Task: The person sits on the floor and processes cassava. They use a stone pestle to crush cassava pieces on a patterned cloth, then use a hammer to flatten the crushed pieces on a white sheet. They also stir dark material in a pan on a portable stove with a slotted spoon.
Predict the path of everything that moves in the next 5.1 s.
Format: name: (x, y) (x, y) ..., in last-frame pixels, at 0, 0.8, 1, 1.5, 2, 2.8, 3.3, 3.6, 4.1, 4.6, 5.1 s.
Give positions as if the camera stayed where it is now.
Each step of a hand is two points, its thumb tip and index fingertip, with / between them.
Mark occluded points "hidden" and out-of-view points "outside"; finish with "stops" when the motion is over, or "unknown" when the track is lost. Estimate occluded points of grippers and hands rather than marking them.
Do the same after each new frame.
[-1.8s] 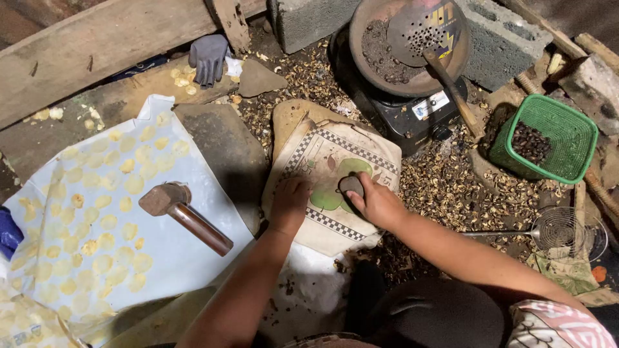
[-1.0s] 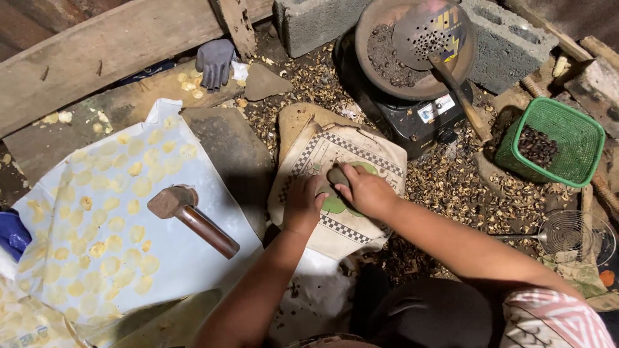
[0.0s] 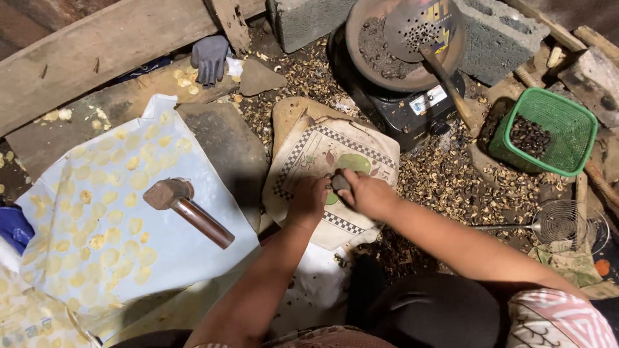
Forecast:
square-headed metal hammer: (187, 210) (187, 210) (187, 210) (187, 210) (187, 210) (187, 210) (172, 226) (166, 210) (163, 165) (158, 159) (165, 158)
white plastic sheet with flattened chips: (131, 211) (131, 211) (131, 211) (131, 211) (131, 211) (131, 211) (127, 238) (121, 237) (116, 232) (128, 205) (128, 205)
left hand: (329, 190)/(327, 181) (333, 202)/(318, 189) (333, 200)/(320, 189) (336, 181)/(334, 185) (350, 188)/(351, 184) (198, 241)/(201, 225) (7, 315)/(18, 318) (98, 197)/(106, 190) (167, 177)/(167, 180) (200, 266)/(199, 255) (199, 275)/(202, 257)
right hand: (343, 195)/(345, 178) (336, 189)/(329, 168) (336, 191)/(333, 172) (339, 187)/(341, 187) (358, 207)/(361, 197) (239, 278)/(233, 277) (193, 228)/(204, 208) (175, 212)/(198, 195) (179, 169)/(190, 162) (165, 162)/(191, 151) (176, 163)/(195, 149)

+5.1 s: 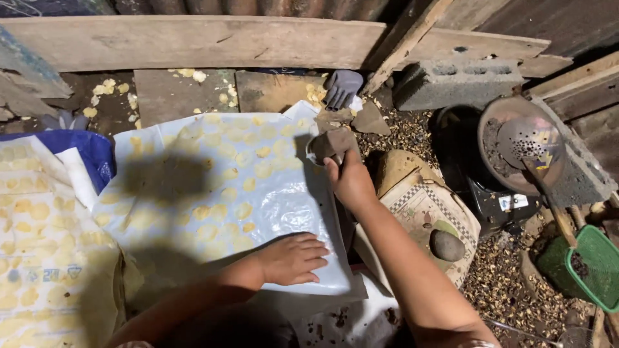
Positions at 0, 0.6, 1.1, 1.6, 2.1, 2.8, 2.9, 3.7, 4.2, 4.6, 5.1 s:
square-headed metal hammer: (338, 158) (335, 173) (357, 171) stops
slotted spoon with wooden handle: (529, 164) (529, 164) (529, 164) (523, 155) (516, 154) (527, 150) (524, 150) (537, 152) (520, 150) (526, 161) (523, 143)
left hand: (317, 279)/(324, 261) (318, 259)/(325, 255) (311, 255)/(323, 251) (255, 242)/(262, 220) (321, 276)/(326, 249) (317, 277)/(324, 261) (318, 279)/(323, 262) (318, 281)/(323, 264) (318, 279)/(328, 266) (319, 284)/(329, 270) (325, 286)/(335, 272)
right hand: (329, 164)/(346, 159) (325, 171)/(330, 175) (417, 252)/(416, 255) (563, 206)/(565, 224) (546, 221)/(554, 202) (551, 223)/(566, 199) (550, 222)/(563, 199) (566, 213)/(572, 196) (556, 212)/(556, 198) (561, 217)/(559, 207) (551, 220)/(563, 199)

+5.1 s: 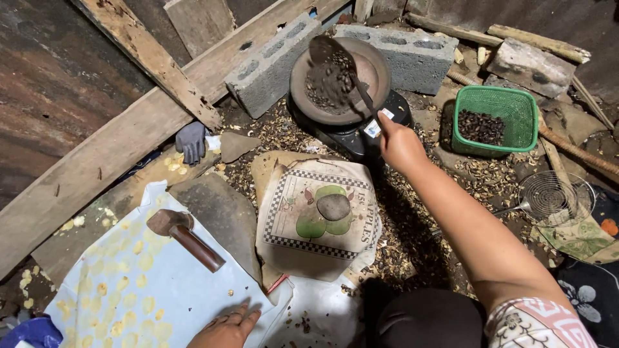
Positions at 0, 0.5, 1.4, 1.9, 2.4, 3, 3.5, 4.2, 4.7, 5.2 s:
slotted spoon with wooden handle: (352, 79) (377, 79) (363, 84) (362, 100) (367, 95) (350, 105) (341, 111) (340, 112) (315, 130) (348, 106)
left hand: (242, 336)/(257, 312) (304, 260)/(307, 256) (302, 225)/(300, 223) (303, 226)/(301, 223) (304, 226)/(301, 224) (304, 226)/(300, 226) (305, 226)/(300, 227) (305, 225)/(301, 224) (260, 174)/(268, 168) (282, 216)/(288, 216)
right hand: (387, 138)/(383, 115) (396, 136)/(396, 113) (393, 143)/(390, 121) (393, 138)/(392, 127) (398, 140)/(396, 126) (391, 144)/(386, 134) (383, 146)/(383, 139) (386, 149)/(387, 141) (383, 177)/(376, 162) (377, 131)/(378, 131)

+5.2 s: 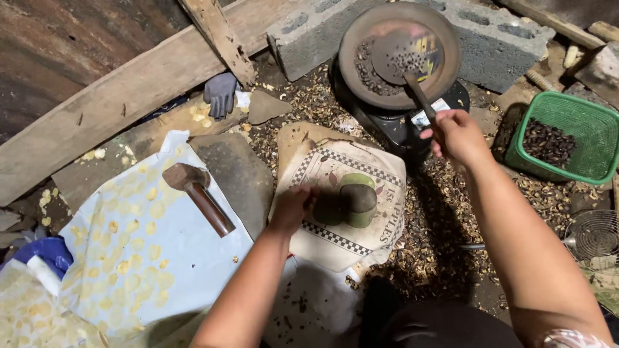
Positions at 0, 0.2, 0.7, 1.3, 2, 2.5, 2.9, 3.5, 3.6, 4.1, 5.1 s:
round grey stone pestle: (358, 198) (358, 198) (370, 194) (344, 190) (348, 200) (340, 204) (369, 189) (370, 195) (370, 196) (371, 202) (371, 202)
left hand: (307, 186)/(314, 187) (305, 201)/(309, 205) (319, 207)/(324, 200) (324, 203)/(320, 198) (331, 197)/(324, 193) (329, 197)/(325, 192) (329, 199)/(326, 193) (315, 186)/(320, 180) (318, 171)/(326, 168) (350, 126)/(356, 130) (162, 212)/(163, 204)
right hand: (441, 115)/(440, 115) (407, 129)/(421, 120) (370, 192)/(369, 180) (344, 202)/(344, 179) (349, 211)/(349, 189) (349, 212)/(334, 196) (372, 202)/(371, 178) (338, 190)/(344, 187) (350, 182)/(358, 179) (388, 175)/(389, 174) (240, 216)/(249, 215)

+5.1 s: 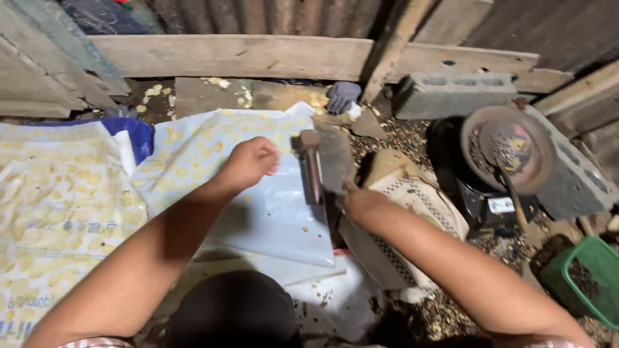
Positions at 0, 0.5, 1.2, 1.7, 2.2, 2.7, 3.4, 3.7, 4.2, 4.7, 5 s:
square-headed metal hammer: (311, 162) (311, 162) (311, 162) (308, 163) (338, 185) (318, 183) (321, 175) (329, 147) (316, 179) (323, 178) (323, 178)
white plastic sheet with flattened chips: (242, 184) (242, 184) (242, 184) (242, 184) (228, 187) (229, 190) (235, 181) stops
left hand: (278, 159)/(277, 153) (272, 179)/(277, 173) (274, 186)/(279, 181) (261, 177)/(260, 190) (278, 176)/(282, 173) (285, 174)/(287, 168) (241, 175)/(225, 153) (240, 178)/(223, 154) (278, 265)/(291, 241) (270, 211)/(272, 192) (266, 209)/(269, 191)
right hand: (347, 198)/(348, 201) (282, 180)/(282, 177) (271, 184)/(274, 184) (295, 162)/(312, 161) (326, 186)/(340, 187) (314, 182)/(324, 187) (313, 177)/(331, 173) (314, 158)/(335, 154) (309, 184)/(330, 181) (295, 221)/(294, 216) (335, 273)/(334, 270)

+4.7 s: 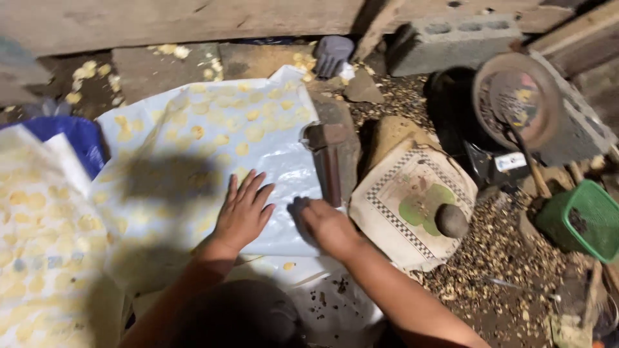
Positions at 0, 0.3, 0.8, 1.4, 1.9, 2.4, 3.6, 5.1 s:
slotted spoon with wooden handle: (511, 125) (511, 125) (509, 128) (538, 123) (520, 116) (493, 128) (493, 128) (519, 121)
left hand: (275, 205)/(274, 183) (269, 204)/(271, 183) (290, 235)/(304, 191) (345, 294)/(358, 259) (348, 297)/(358, 261) (337, 293)/(344, 255) (324, 283)/(320, 249) (413, 236)/(410, 233)
right hand: (308, 214)/(306, 210) (355, 261)/(351, 257) (529, 180)/(535, 195) (548, 181)/(555, 165) (541, 170)/(542, 160) (523, 174)/(516, 180) (492, 186)/(480, 191) (524, 172)/(523, 163)

